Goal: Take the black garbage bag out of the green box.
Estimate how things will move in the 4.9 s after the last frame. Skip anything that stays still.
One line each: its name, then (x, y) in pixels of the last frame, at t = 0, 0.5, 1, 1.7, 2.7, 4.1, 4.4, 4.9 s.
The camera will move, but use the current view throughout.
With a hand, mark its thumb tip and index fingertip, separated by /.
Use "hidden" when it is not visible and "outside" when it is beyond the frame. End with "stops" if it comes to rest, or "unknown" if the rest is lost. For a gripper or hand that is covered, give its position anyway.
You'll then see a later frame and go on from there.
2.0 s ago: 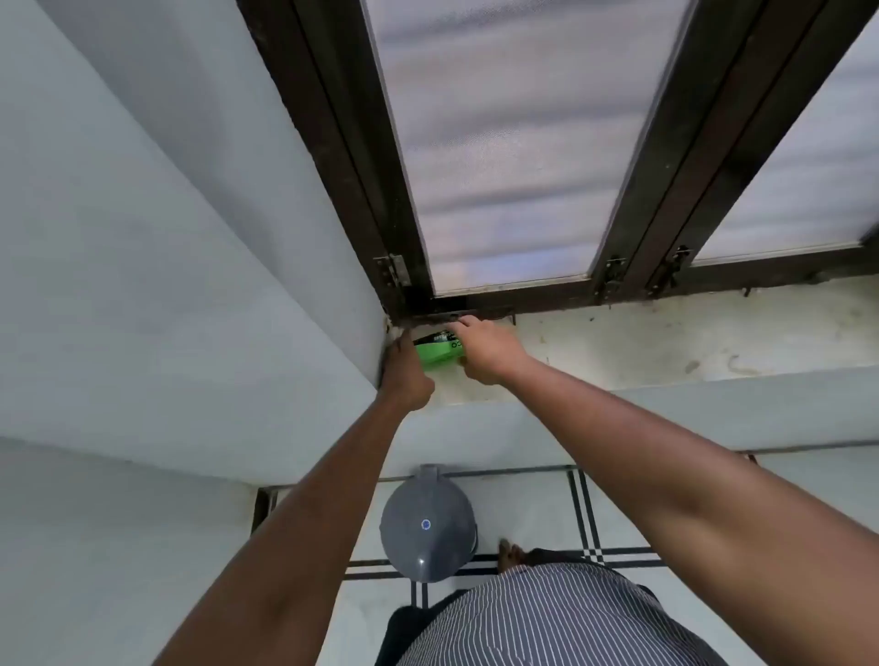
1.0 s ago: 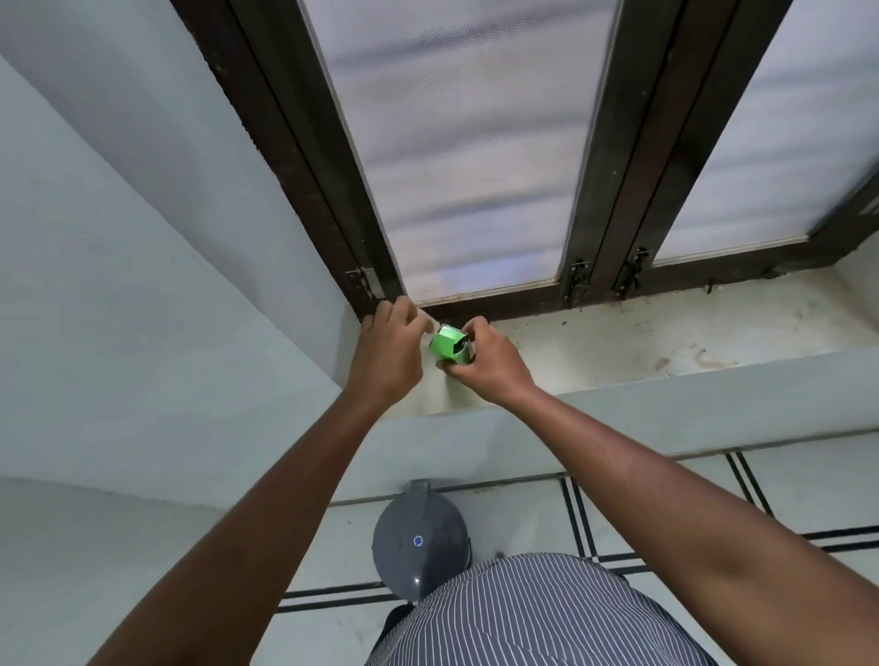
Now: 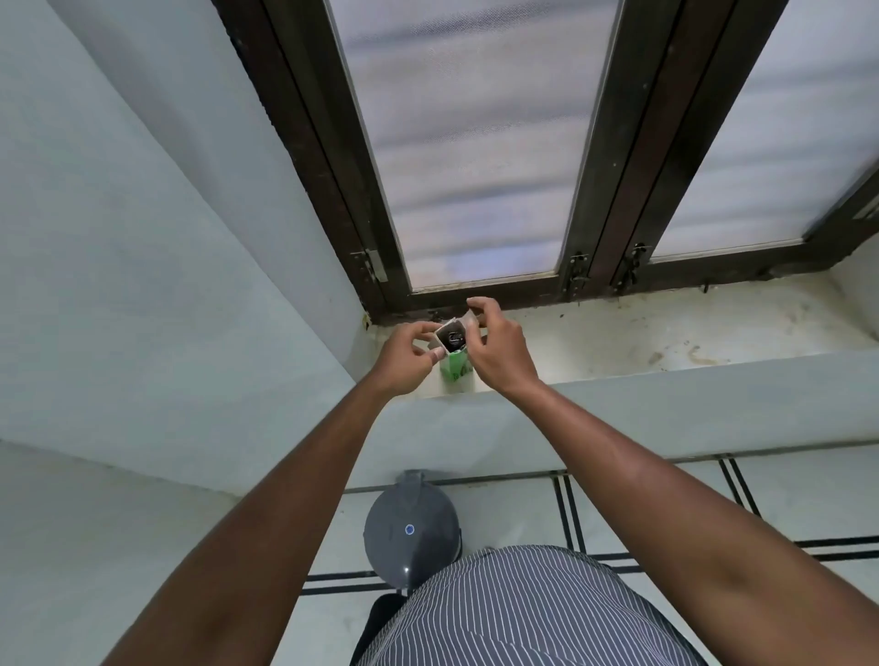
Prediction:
green and black cardboard box: (455, 356) (454, 367) (454, 369) (437, 336) (458, 356) stops
roll of black garbage bags: (453, 336) (452, 342) (448, 341) (412, 282) (411, 325) (395, 317) (416, 314) (390, 315)
black garbage bag: hidden hidden hidden hidden (458, 303) (464, 320) (474, 324) (454, 318)
left hand: (441, 349)/(440, 325) (449, 359)/(434, 345) (457, 344)/(440, 344) (385, 257)/(379, 273) (428, 311)/(433, 308) (417, 312)/(416, 309) (423, 306)/(428, 305) (401, 305)/(420, 302)
right hand: (469, 318)/(470, 302) (445, 367)/(454, 326) (443, 361)/(447, 327) (435, 353)/(446, 311) (493, 288)/(478, 311) (453, 300)/(497, 307) (447, 270)/(460, 257) (425, 294)/(473, 302)

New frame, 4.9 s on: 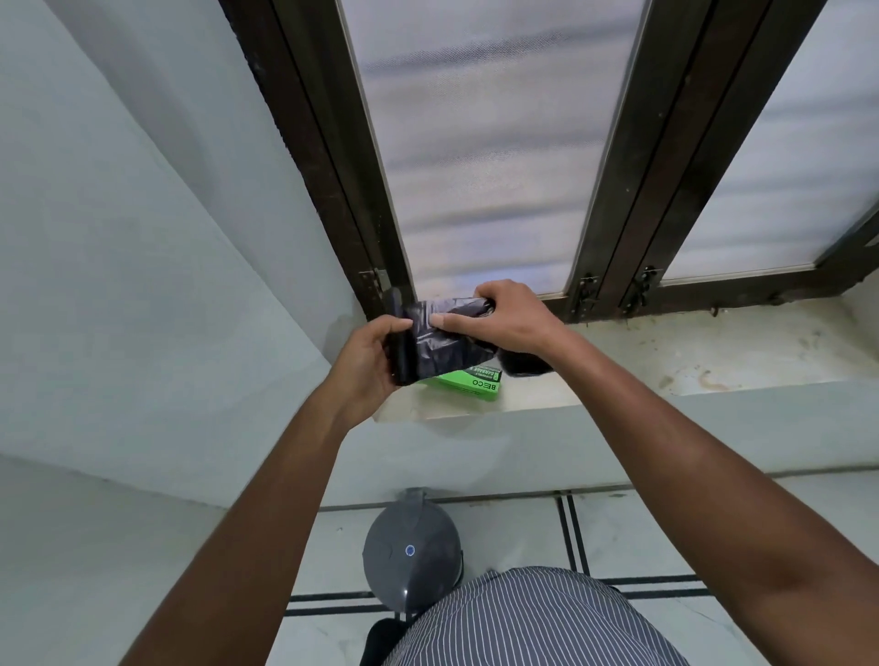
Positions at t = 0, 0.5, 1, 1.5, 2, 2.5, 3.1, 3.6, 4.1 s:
roll of black garbage bags: (398, 338) (422, 327) (406, 331) (415, 336) (421, 349) (418, 349) (430, 344) (437, 337) (427, 344)
black garbage bag: (464, 343) (484, 351) (483, 349) (500, 355) (497, 357) (485, 359) (536, 358) (555, 357) (555, 357)
left hand: (410, 328)/(429, 325) (436, 322)/(449, 317) (415, 323)/(430, 323) (415, 327)/(432, 320) (420, 344)/(435, 343) (412, 355)/(431, 341) (426, 341)/(434, 332) (430, 348)/(422, 334) (442, 359)/(428, 320)
right hand: (435, 318)/(483, 326) (437, 291)/(440, 309) (436, 330)/(480, 314) (431, 331)/(463, 329) (448, 342)/(474, 342) (445, 337)/(466, 338) (491, 312)/(493, 288) (453, 329)/(444, 343) (446, 339)/(450, 333)

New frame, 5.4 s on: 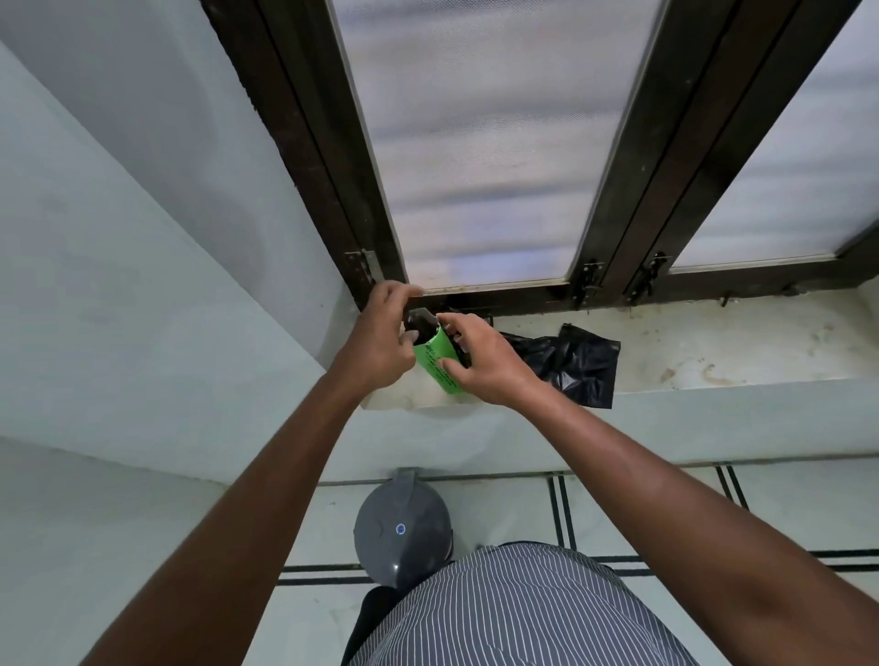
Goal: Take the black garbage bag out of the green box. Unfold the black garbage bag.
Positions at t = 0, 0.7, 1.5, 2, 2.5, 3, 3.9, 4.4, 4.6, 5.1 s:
green and black cardboard box: (441, 356) (429, 351) (432, 347) (436, 344) (434, 346) (399, 348) stops
black garbage bag: (560, 363) (560, 363) (560, 363) (560, 363) (560, 363) (560, 363) (581, 366) (574, 466) (513, 556) hidden
left hand: (411, 332)/(421, 296) (420, 343)/(410, 320) (417, 357)/(422, 330) (449, 358)/(431, 339) (446, 363)/(434, 335) (413, 370)/(371, 344) (535, 379)/(542, 380) (521, 449)/(504, 409) (465, 445)/(476, 437) outside/(362, 641)
right hand: (444, 362)/(442, 315) (423, 366)/(440, 339) (429, 364)/(435, 332) (438, 339)/(448, 323) (430, 345)/(448, 318) (458, 357)/(457, 346) (568, 414)/(581, 372) (541, 404)/(534, 403) (520, 412)/(513, 408) outside

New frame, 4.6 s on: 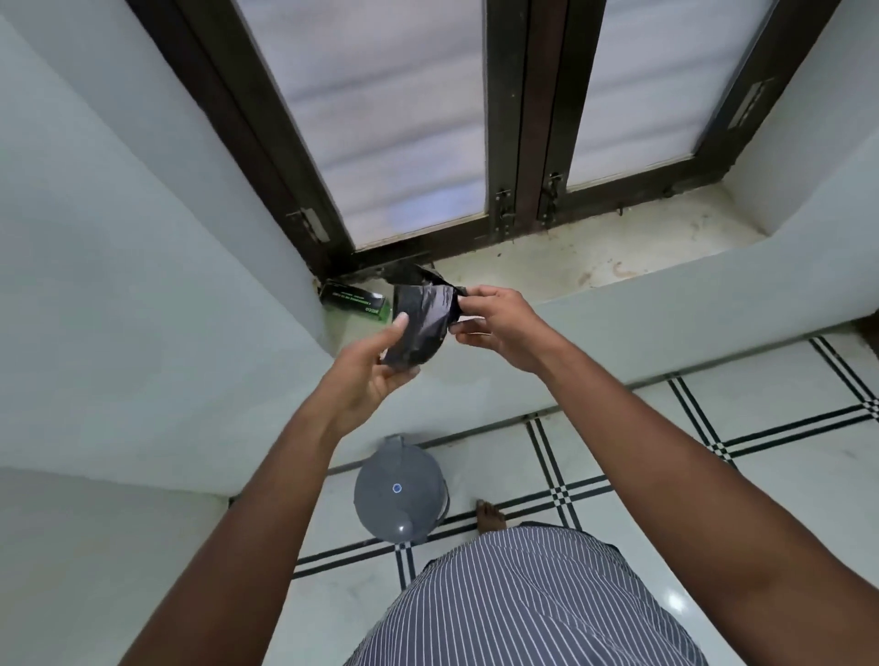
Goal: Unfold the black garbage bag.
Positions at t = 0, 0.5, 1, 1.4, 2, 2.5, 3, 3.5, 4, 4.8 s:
black garbage bag: (423, 313) (346, 568) outside outside outside (439, 589) outside (411, 654) outside outside
left hand: (411, 328)/(423, 330) (318, 496)/(351, 470) (233, 591)/(251, 588) (263, 615)/(282, 626) (323, 519)/(364, 537) (287, 482)/(301, 482) (361, 510)/(356, 506) (290, 549)/(290, 566) (313, 588)/(303, 561) (334, 640)/(312, 599)
right hand: (455, 304)/(449, 303) (334, 505)/(352, 496) (379, 599)/(331, 598) (333, 622)/(332, 623) (493, 412)/(454, 434) (510, 381)/(507, 420) (377, 522)/(409, 513) (436, 444)/(477, 431) (435, 416)/(453, 471) (428, 514)/(417, 531)

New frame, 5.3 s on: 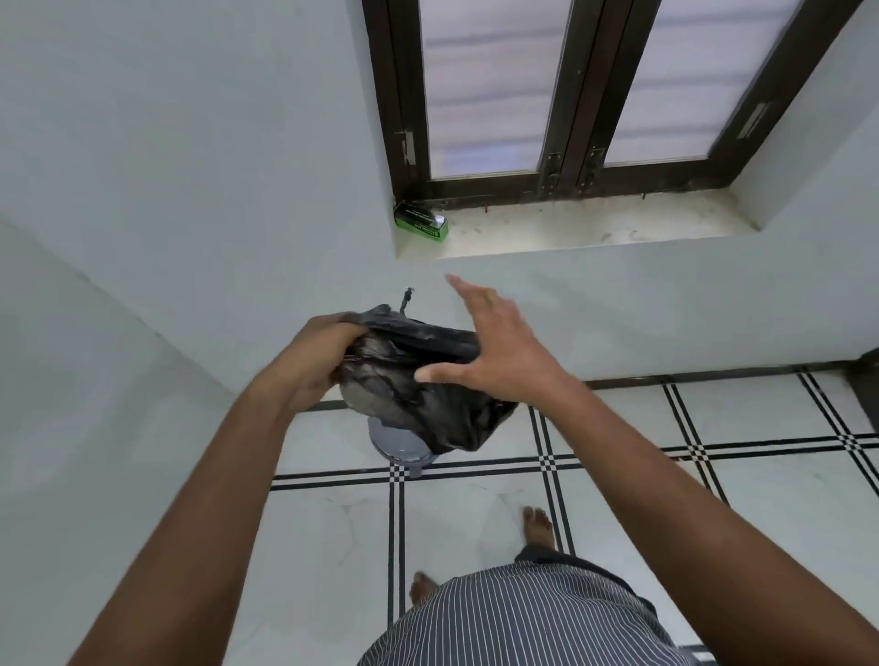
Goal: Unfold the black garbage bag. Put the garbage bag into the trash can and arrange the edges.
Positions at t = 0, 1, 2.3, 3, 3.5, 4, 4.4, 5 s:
black garbage bag: (419, 379) (401, 400) (445, 309) (470, 332) (464, 370) (427, 397) (401, 391) (398, 398)
left hand: (374, 334)/(391, 327) (328, 401)/(304, 399) (402, 273)/(402, 280) (395, 337)/(403, 338) (422, 386)/(419, 389) (391, 405)/(399, 402) (368, 404)/(374, 399) (372, 405)/(373, 407)
right hand: (420, 372)/(449, 287) (461, 366)/(488, 374) (478, 284)/(493, 246) (521, 266)/(521, 280) (489, 303)/(487, 323) (445, 337)/(444, 363) (429, 348)/(422, 368) (417, 372)/(414, 386)

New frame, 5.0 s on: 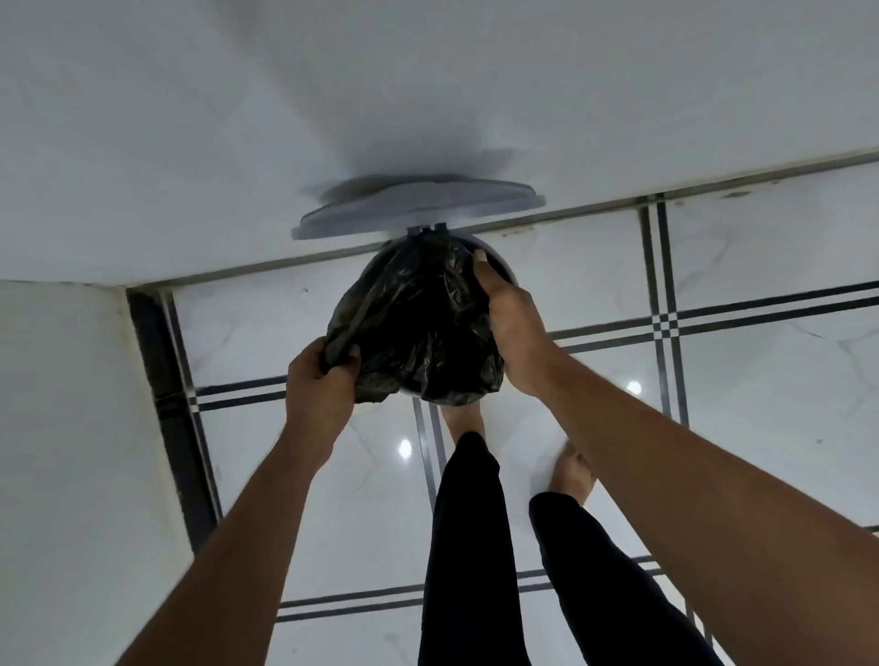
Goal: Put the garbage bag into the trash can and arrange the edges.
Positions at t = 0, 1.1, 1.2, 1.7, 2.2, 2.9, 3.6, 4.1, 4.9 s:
black garbage bag: (419, 320) (430, 283) (432, 277) (435, 292) (429, 297) (436, 315) (434, 310) (422, 300) (433, 305)
left hand: (355, 352)/(360, 357) (334, 273)/(339, 271) (327, 260)/(331, 259) (350, 317)/(345, 326) (335, 353)/(342, 350) (383, 391)/(389, 380) (338, 358)/(332, 358) (446, 313)/(424, 301) (449, 318)/(434, 291)
right hand: (465, 251)/(453, 275) (513, 222)/(507, 255) (515, 211)/(507, 240) (505, 253)/(515, 276) (527, 339)/(531, 361) (519, 364)/(513, 361) (538, 341)/(530, 334) (510, 273)/(514, 247) (509, 278)/(522, 254)

